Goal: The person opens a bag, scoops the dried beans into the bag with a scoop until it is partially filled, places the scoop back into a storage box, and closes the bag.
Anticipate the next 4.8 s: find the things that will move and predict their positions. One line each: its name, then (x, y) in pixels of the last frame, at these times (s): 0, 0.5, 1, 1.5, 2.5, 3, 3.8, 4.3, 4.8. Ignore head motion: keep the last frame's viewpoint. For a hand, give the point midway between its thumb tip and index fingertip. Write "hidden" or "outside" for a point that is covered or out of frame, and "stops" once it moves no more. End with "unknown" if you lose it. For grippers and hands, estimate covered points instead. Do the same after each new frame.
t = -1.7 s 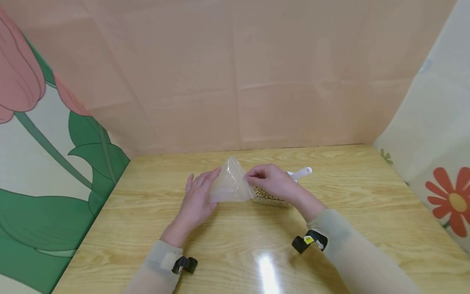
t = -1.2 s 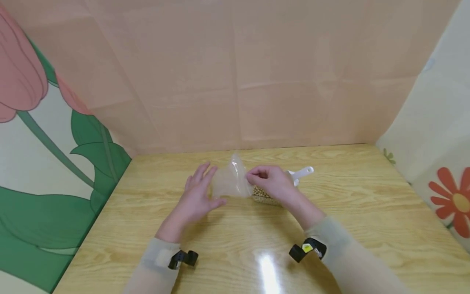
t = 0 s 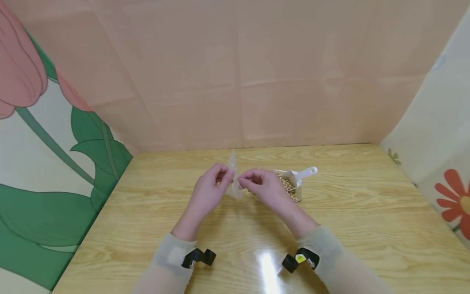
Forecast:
left hand: (241, 174) (244, 176) (243, 179) (245, 182) (243, 184) (233, 183) (220, 184) (230, 182) (232, 183)
right hand: (248, 181) (246, 183) (246, 183) (248, 182) (249, 186) (259, 184) (265, 182) (258, 185) (260, 179)

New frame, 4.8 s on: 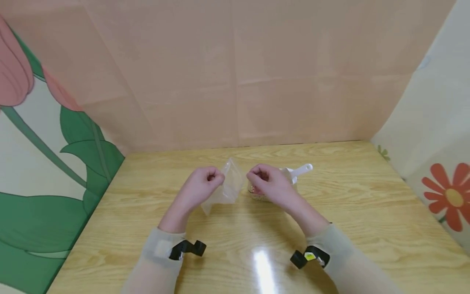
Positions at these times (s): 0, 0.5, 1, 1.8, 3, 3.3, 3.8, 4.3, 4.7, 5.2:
white plastic scoop: (295, 173) (295, 173) (295, 173) (292, 174) (298, 175) (298, 176) (292, 178) (287, 179) stops
right hand: (257, 177) (276, 164) (294, 167) (301, 175) (313, 175) (313, 177) (307, 180) (300, 181) (298, 181) (303, 180)

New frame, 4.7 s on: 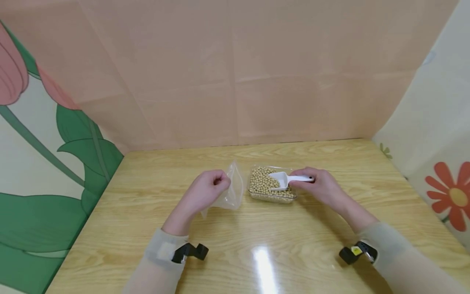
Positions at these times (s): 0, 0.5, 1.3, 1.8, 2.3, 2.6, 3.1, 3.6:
white plastic scoop: (286, 179) (288, 179) (290, 173) (280, 171) (265, 173) (264, 174) (259, 174) (257, 173)
right hand: (299, 180) (303, 179) (308, 174) (298, 173) (282, 175) (280, 175) (275, 174) (273, 173)

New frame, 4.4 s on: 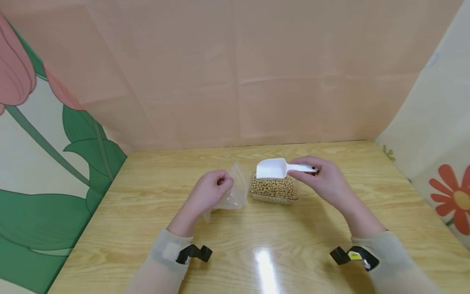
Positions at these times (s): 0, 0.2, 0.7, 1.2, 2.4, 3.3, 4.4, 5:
white plastic scoop: (281, 168) (289, 166) (297, 171) (290, 177) (280, 180) (283, 176) (276, 172) (269, 175)
right hand: (298, 169) (306, 167) (313, 171) (306, 177) (295, 181) (299, 178) (293, 172) (286, 177)

